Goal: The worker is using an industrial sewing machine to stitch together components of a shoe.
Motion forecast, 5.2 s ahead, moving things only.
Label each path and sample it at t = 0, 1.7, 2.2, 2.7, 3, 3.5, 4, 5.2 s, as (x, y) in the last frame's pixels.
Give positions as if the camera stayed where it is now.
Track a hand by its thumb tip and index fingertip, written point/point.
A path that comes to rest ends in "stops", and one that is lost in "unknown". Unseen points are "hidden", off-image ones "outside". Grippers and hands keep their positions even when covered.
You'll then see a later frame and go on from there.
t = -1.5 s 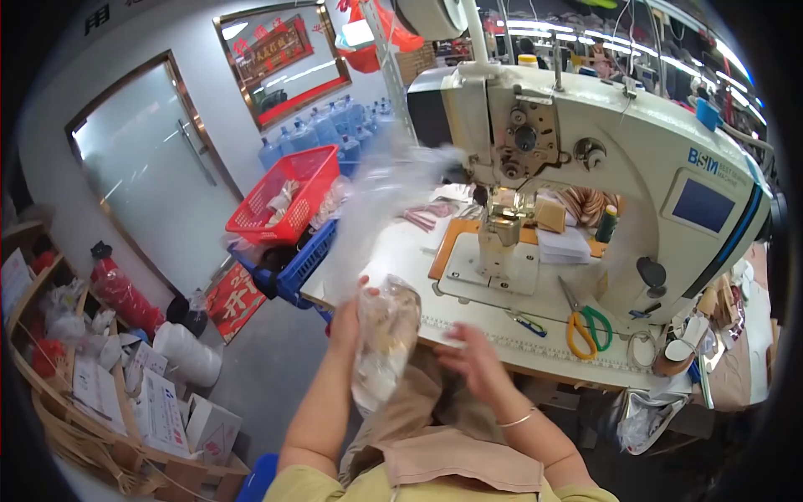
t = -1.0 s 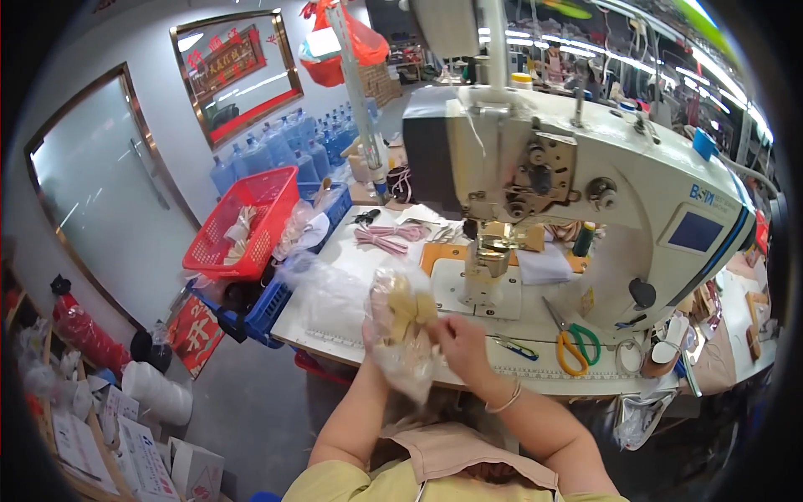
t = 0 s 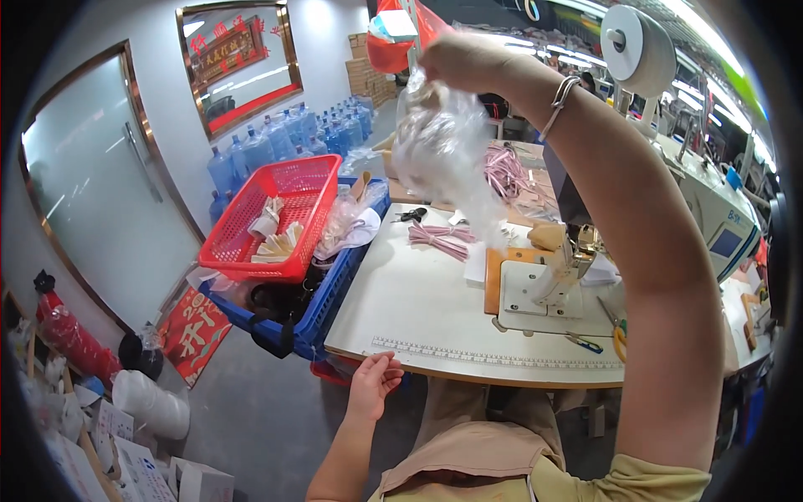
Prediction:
clear plastic bag: (442, 151) (400, 189) (208, 308) (246, 301) (253, 283) (253, 283) (277, 293) (292, 301)
red plastic basket: (274, 216) (274, 216) (274, 216) (274, 216) (274, 216) (269, 207) (287, 206) (284, 208)
pile of tan and white shoe straps: (433, 125) (479, 276) stops
left hand: (382, 358)/(390, 355) (359, 225)/(352, 197) (197, 325)/(192, 320) (263, 322)/(266, 315) (340, 309)/(339, 296) (242, 216)/(248, 207) (317, 295)/(311, 281) (250, 303)/(247, 301)
right hand: (436, 73)/(435, 71) (365, 124)/(360, 112) (411, 357)/(406, 349) (489, 367)/(491, 361) (487, 275)/(493, 255) (385, 284)/(379, 250) (323, 192)/(323, 180) (326, 245)/(319, 239)

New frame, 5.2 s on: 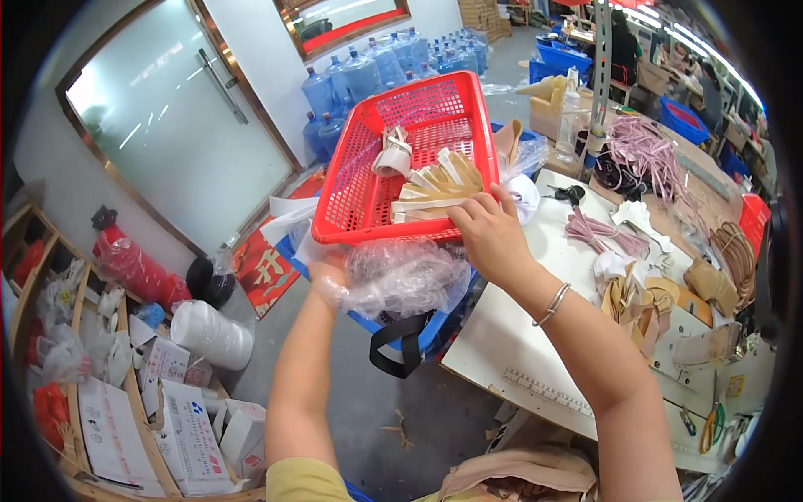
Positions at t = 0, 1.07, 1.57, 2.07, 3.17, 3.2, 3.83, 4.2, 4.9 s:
clear plastic bag: (399, 276) (396, 293) stops
red plastic basket: (408, 157) (416, 165) (430, 166) stops
pile of tan and white shoe straps: (634, 305) (634, 305) (634, 305) (631, 309) (594, 321) stops
left hand: (342, 266)/(338, 260) (304, 288)/(296, 279) (346, 264)/(332, 252) (653, 330)/(662, 311) (504, 354)/(486, 337) (515, 368)/(502, 352) (447, 468)/(447, 462) (453, 466)/(453, 460) outside
right hand: (470, 226)/(461, 216) (476, 231)/(465, 219) (569, 332)/(567, 309) outside outside outside outside outside outside

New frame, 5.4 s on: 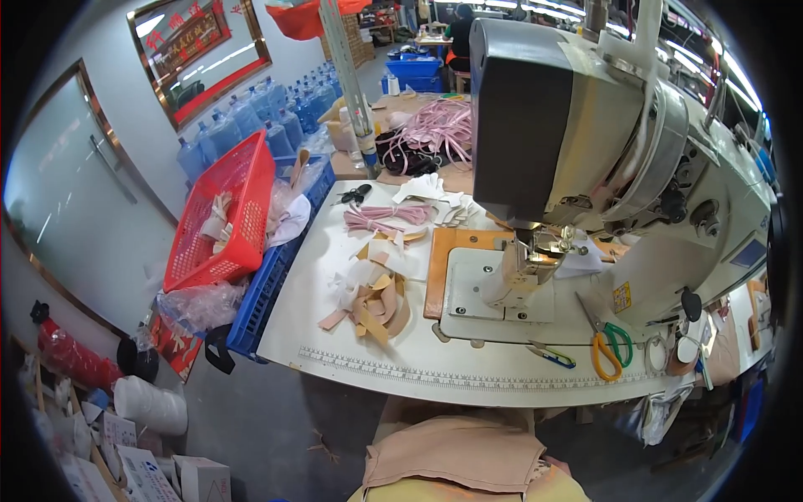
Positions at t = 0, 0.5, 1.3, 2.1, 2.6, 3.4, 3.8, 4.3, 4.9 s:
pile of tan and white shoe straps: (374, 295) (379, 293) (373, 294) (402, 269) (402, 269) (402, 269) (402, 269) (402, 269) (397, 286)
beige strap with white end: hidden (340, 294) (307, 289) (297, 275) stops
small bunch of tan straps with white ends: hidden hidden hidden (376, 303) (372, 308) (409, 315) (419, 318) (445, 332) (489, 335)
left hand: outside/(370, 495) (364, 290)/(349, 273) (299, 274)/(279, 259) (350, 279)/(358, 273) (360, 303)/(367, 290) (375, 285)/(387, 282) (391, 295)/(389, 282) (418, 302)/(416, 286) (450, 344)/(442, 315)
right hand: (530, 473)/(529, 463) (513, 447)/(505, 434) (375, 292)/(368, 282) (423, 297)/(413, 297) (382, 315)/(381, 305) (434, 342)/(441, 337) (534, 342)/(537, 333) (473, 394)/(468, 390) (521, 329)/(520, 327)

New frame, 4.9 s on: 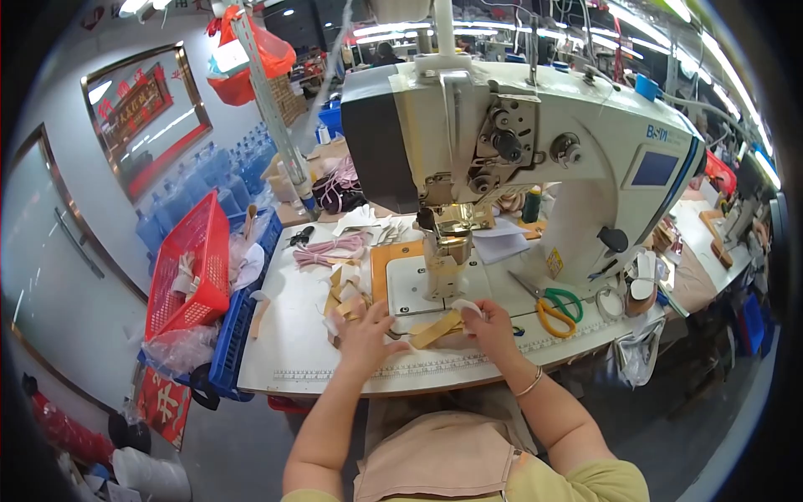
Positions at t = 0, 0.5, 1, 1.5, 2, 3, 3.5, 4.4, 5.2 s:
pile of tan and white shoe straps: (346, 305) (277, 312) stops
small bunch of tan straps with white ends: (437, 329) (424, 318) (422, 335) stops
tied bundle of pink strips: (324, 259) (324, 259) (324, 259) (332, 255) (338, 255) (313, 262) (325, 272) (341, 301) (355, 309)
left hand: (402, 343)/(389, 320) (418, 353)/(404, 323) (382, 292)/(381, 271) (332, 253)/(333, 250) (319, 259)/(324, 255) (326, 262)/(326, 259) (337, 274)/(334, 272) (337, 306)/(336, 291) (354, 310)/(353, 298)
right hand: (461, 314)/(462, 314) (444, 324)/(442, 312) (477, 336)/(479, 308) (466, 354)/(465, 341) (455, 361)/(462, 330) (358, 284)/(357, 268) (371, 201)/(375, 203) (399, 150)/(400, 150) (396, 145)/(405, 144)

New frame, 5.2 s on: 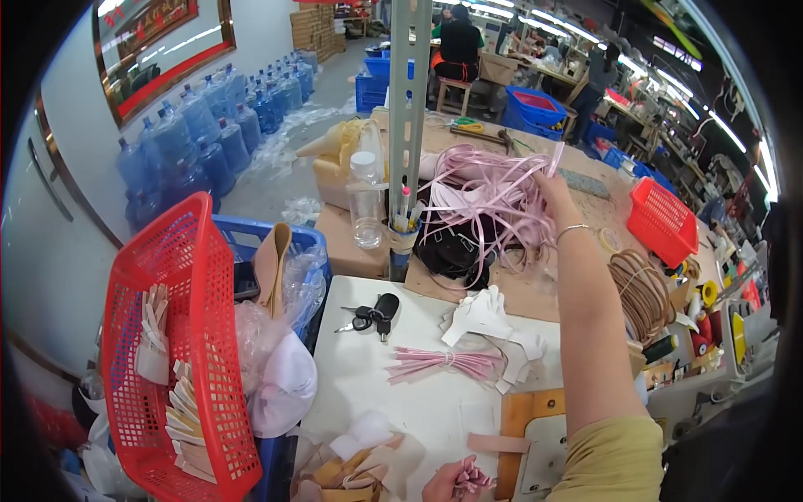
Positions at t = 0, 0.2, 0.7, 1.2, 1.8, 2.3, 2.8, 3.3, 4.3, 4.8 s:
tied bundle of pink strips: (472, 477) (481, 474) (441, 431) (419, 414) (389, 418) (395, 438) stops
tied bundle of pink strips: (448, 360) (448, 360) (448, 360) (447, 344) (457, 407) outside outside outside outside outside
tied bundle of pink strips: (553, 169) (545, 180) (507, 226) (389, 360) (387, 377) stops
left hand: (468, 475)/(468, 457) (486, 474)/(478, 458) (439, 431)/(445, 404) (420, 407)/(411, 389) (438, 426)/(402, 401) outside/(498, 494) outside/(565, 500) outside/(583, 491) outside outside
right hand: (531, 174)/(537, 174) (558, 202)/(567, 192) (487, 236)/(491, 217) (474, 349)/(480, 323) (491, 416)/(483, 403) outside outside (611, 495)/(621, 493) outside outside

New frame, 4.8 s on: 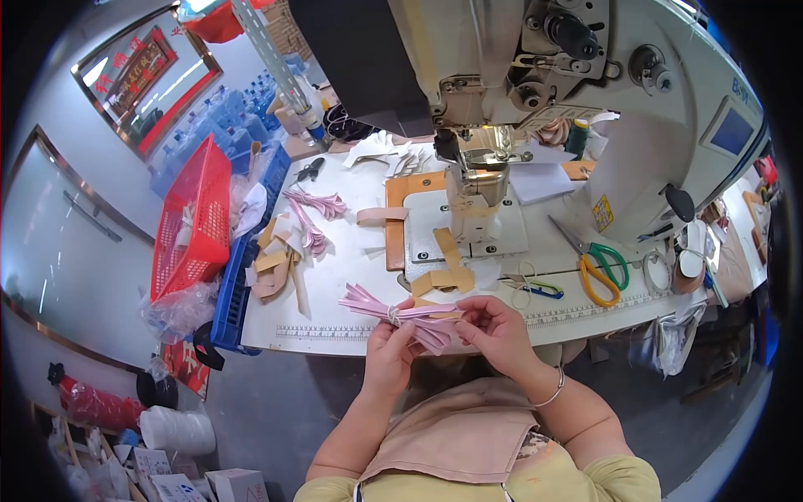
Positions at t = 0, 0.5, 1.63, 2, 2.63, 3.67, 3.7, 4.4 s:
tied bundle of pink strips: (399, 315) (425, 328) (394, 293) (460, 317) (358, 210) (372, 201) (371, 201) (377, 198)
left hand: (409, 323)/(412, 301) (433, 342)/(436, 307) (407, 297)/(407, 289) (466, 363)/(474, 360) (371, 209)/(377, 209) (385, 208)/(391, 206) stops
right hand: (461, 325)/(461, 307) (443, 333)/(438, 321) (463, 312)/(467, 296) (454, 336)/(454, 311) (342, 121)/(344, 117) (307, 96)/(315, 91) (307, 96)/(315, 92) (319, 71)/(324, 70)

